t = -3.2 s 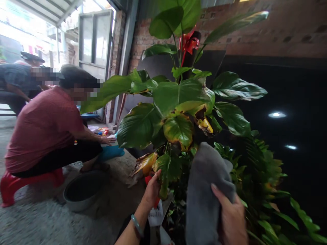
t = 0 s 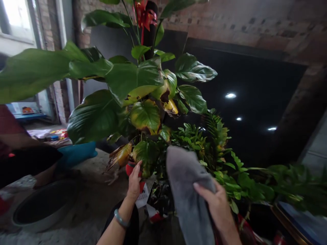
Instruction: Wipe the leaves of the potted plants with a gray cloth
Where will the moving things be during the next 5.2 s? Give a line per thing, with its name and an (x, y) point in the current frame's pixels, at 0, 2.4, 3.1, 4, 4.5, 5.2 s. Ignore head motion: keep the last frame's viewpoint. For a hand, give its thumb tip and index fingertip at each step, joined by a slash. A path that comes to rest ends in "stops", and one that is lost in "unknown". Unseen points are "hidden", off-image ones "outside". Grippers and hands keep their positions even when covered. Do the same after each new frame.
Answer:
gray cloth: (189, 192) hidden (305, 203) (217, 224) (196, 211) (181, 208)

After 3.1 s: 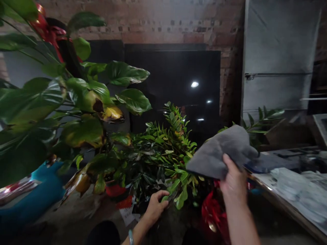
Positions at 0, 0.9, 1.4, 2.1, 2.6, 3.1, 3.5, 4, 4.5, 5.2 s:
gray cloth: (222, 153) (172, 200) (158, 198) (146, 203) (142, 181) (161, 157) (159, 177) (141, 197) (123, 209) (124, 181)
left hand: (165, 203)/(169, 195) (163, 204)/(164, 206) (148, 203)/(150, 200) (133, 190)/(132, 188) (130, 189)/(130, 186) (124, 187)/(122, 186) (126, 185)/(128, 178) (117, 186)/(124, 181) (110, 189)/(113, 190) (104, 193)/(109, 185)
right hand: (222, 157)/(225, 154) (178, 195)/(180, 187) (159, 185)/(161, 182) (148, 191)/(152, 187) (142, 182)/(145, 175) (155, 164)/(160, 162) (154, 167)/(161, 163) (138, 188)/(141, 183) (128, 207)/(130, 204) (115, 169)/(120, 166)

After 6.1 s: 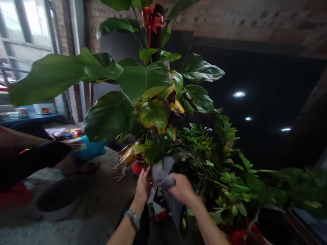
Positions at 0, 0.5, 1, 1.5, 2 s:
gray cloth: (169, 185) (204, 168) (218, 159) (299, 201) (220, 211)
left hand: (144, 169)/(150, 166) (168, 176)/(171, 173) unknown
right hand: (172, 186)/(170, 181) (201, 177)/(202, 172) (214, 169)/(217, 166) (307, 210)/(317, 210) (214, 208)/(214, 205)

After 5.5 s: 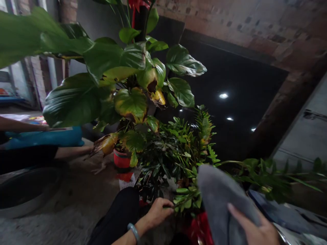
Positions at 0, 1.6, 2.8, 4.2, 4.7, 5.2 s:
gray cloth: (224, 204) (165, 196) (150, 194) (152, 150) (154, 166) (168, 185)
left hand: (171, 211)/(175, 212) (151, 183)/(155, 175) (141, 178)/(140, 176) (122, 157)/(135, 157) (124, 158)/(135, 157) (140, 163)/(145, 165)
right hand: (232, 195)/(235, 194) (172, 183)/(174, 181) (155, 187)/(157, 182) (152, 142)/(156, 138) (158, 158)/(163, 150) (177, 182)/(181, 175)

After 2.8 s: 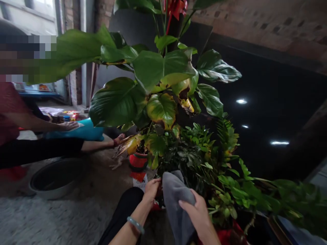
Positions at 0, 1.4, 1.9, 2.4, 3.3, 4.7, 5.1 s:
gray cloth: (178, 204) (182, 157) (187, 177) (200, 198) (187, 216) (182, 208) (196, 219)
left hand: (161, 182)/(160, 180) (144, 158)/(156, 159) (147, 160)/(156, 160) (161, 167)/(165, 169) (171, 177)/(174, 173) (183, 219)/(175, 200) (191, 238)/(189, 200)
right hand: (183, 197)/(183, 192) (183, 150)/(184, 145) (194, 169)/(194, 159) (213, 198)/(213, 190) (197, 198)/(195, 201) (188, 237)/(188, 212) (208, 225)/(200, 212)

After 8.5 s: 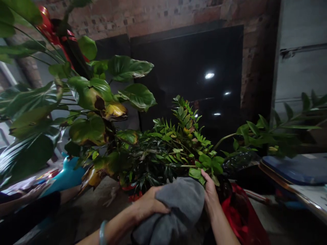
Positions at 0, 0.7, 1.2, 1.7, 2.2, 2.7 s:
gray cloth: (176, 210) (159, 184) (149, 194) (146, 216) (144, 225) (143, 217)
left hand: (168, 203)/(174, 187) (158, 177)/(161, 168) (150, 187)/(154, 178) (143, 209)/(149, 199) (144, 214)/(149, 202) (143, 208)/(146, 194)
right hand: (200, 170)/(198, 168) (198, 171)/(197, 170) (196, 171)/(196, 170) (196, 171)/(196, 169) (194, 175)/(194, 174) unknown

